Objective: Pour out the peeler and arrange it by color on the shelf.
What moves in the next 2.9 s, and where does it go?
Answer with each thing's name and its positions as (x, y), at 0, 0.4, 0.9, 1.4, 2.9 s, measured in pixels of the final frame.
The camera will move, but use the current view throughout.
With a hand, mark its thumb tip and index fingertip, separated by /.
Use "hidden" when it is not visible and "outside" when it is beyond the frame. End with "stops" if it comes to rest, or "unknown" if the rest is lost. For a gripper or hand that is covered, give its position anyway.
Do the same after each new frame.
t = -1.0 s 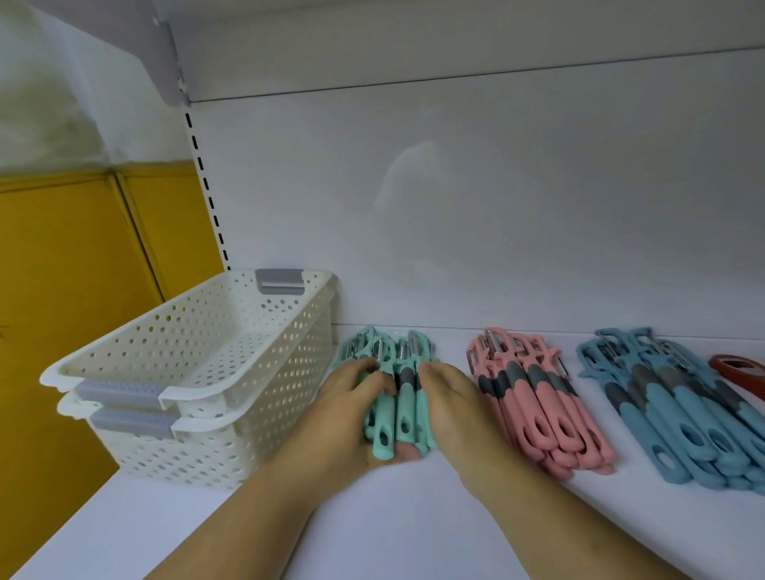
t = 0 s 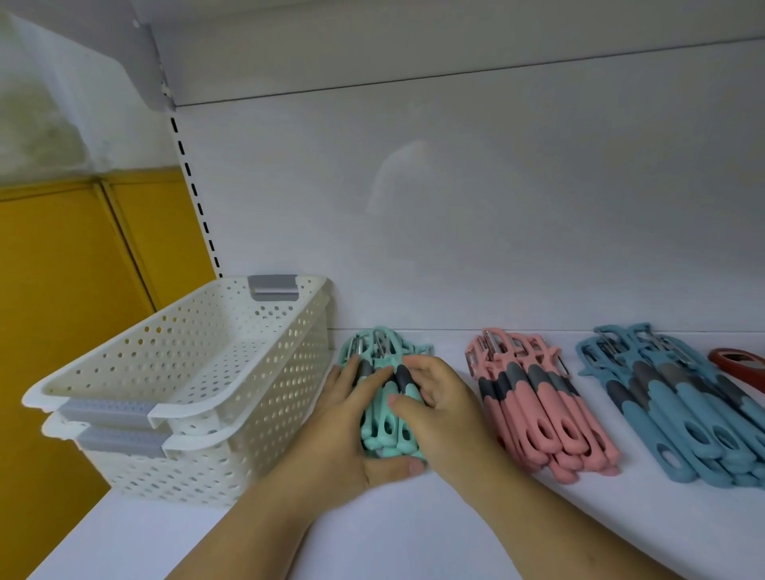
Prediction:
left hand: (429, 470)/(393, 359) (415, 438)/(412, 377) (412, 434)/(390, 360) (419, 462)/(385, 355) (405, 432)/(397, 370)
right hand: (387, 399)/(389, 358) (406, 358)/(410, 335) (389, 391)/(396, 366) (404, 377)/(403, 365) (395, 392)/(385, 377)

